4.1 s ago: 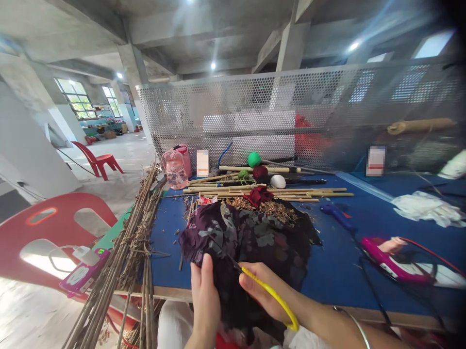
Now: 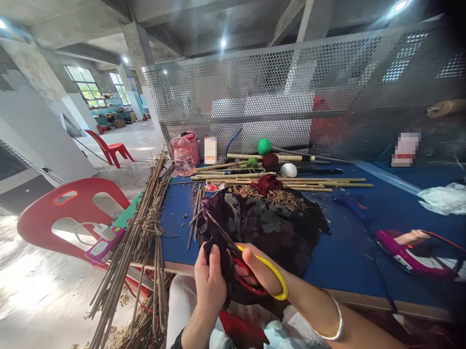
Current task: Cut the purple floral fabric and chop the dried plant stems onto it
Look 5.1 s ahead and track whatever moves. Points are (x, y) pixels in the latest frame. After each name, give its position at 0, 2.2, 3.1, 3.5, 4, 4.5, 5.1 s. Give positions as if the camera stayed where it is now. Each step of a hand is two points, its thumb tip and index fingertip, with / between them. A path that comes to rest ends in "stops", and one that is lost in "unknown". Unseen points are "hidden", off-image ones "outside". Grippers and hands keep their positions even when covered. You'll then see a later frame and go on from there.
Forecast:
purple floral fabric: (261, 237) (272, 239) (267, 237) (258, 203) (259, 204) (265, 201) (266, 202)
scissors with yellow and red handles: hidden (326, 287) (321, 179) (339, 123) (306, 148) (302, 255) (337, 250)
left hand: (215, 244)/(221, 245) (220, 293)/(210, 271) (190, 215)/(199, 210) (193, 120)/(190, 127) (230, 157)/(226, 153) (227, 248)/(229, 239) (208, 228)/(212, 226)

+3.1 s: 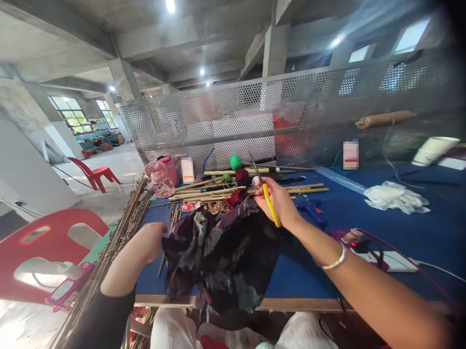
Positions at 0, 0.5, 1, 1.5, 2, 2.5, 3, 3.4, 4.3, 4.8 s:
purple floral fabric: (222, 254) (218, 222) (228, 220) (229, 217) (228, 219) (224, 227) (233, 225) (234, 225) (225, 218) (222, 221)
scissors with yellow and red handles: (267, 194) (277, 145) (264, 164) (262, 267) (287, 258) (303, 233) (327, 224) (328, 219) (244, 238) (253, 227)
left hand: (155, 241)/(166, 235) (157, 151)/(157, 156) (200, 178)/(197, 174) (194, 270)/(198, 259) (175, 251)/(180, 249) (237, 240)/(233, 248) (211, 229)/(202, 222) (215, 226)/(218, 233) (213, 225)/(218, 233) (224, 237)/(226, 242)
right hand: (257, 198)/(255, 187) (268, 154)/(268, 144) (262, 167)/(263, 161) (267, 277)/(254, 260) (277, 254)/(280, 239) (284, 229)/(289, 221) (308, 218)/(316, 213) (309, 217)/(316, 211) (239, 234)/(241, 221) (244, 225)/(244, 217)

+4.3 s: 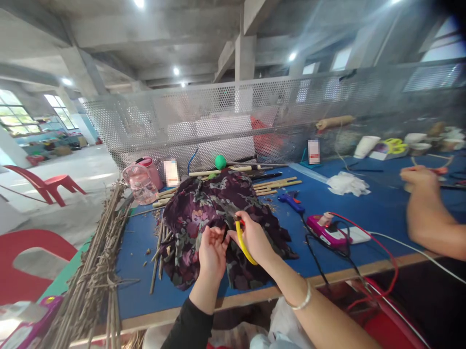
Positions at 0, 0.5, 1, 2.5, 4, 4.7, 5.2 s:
purple floral fabric: (220, 218) (217, 221) (219, 220) (214, 226) (213, 226) (216, 227) (219, 229)
scissors with yellow and red handles: (240, 236) (248, 223) (252, 223) (247, 262) (243, 245) (256, 250) (269, 256)
left hand: (209, 227)/(215, 234) (220, 237)/(223, 242) (217, 226)/(217, 233) (222, 232)/(227, 235) (226, 240)/(232, 246) (208, 232)/(217, 243) (202, 227)/(212, 241)
right hand: (235, 232)/(236, 219) (240, 223)/(239, 215) (241, 225)/(241, 218) (237, 238)/(243, 269) (233, 221)/(233, 247) (243, 223)/(240, 248) (255, 227)/(249, 251)

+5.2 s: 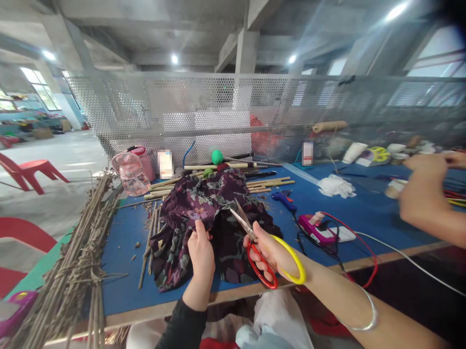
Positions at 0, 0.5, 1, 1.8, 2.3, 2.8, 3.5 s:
purple floral fabric: (215, 223) (213, 222) (215, 217) (209, 223) (208, 224) (206, 227) (206, 229)
scissors with yellow and red handles: (265, 251) (266, 258) (256, 269) (239, 241) (236, 239) (235, 231) (234, 221)
left hand: (198, 220)/(206, 235) (205, 230)/(215, 239) (205, 219)/(212, 229) (222, 236)/(227, 255) (226, 240)/(235, 257) (226, 241)/(234, 258) (230, 246)/(233, 266)
right hand: (252, 222)/(245, 246) (258, 228)/(248, 248) (240, 237)/(232, 263) (231, 212)/(229, 241) (225, 211)/(218, 240) unknown

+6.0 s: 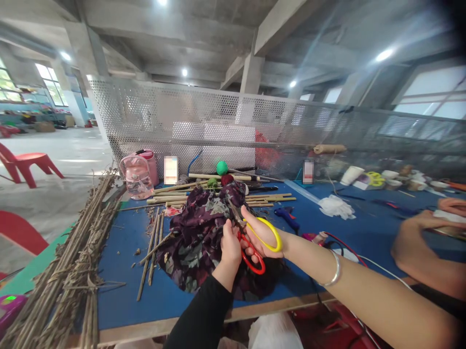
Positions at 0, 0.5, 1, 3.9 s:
scissors with yellow and red handles: (252, 237) (248, 227) (247, 219) (262, 309)
right hand: (242, 208)/(236, 239) (241, 200)/(238, 231) (242, 194)/(234, 223) (253, 273)/(247, 318)

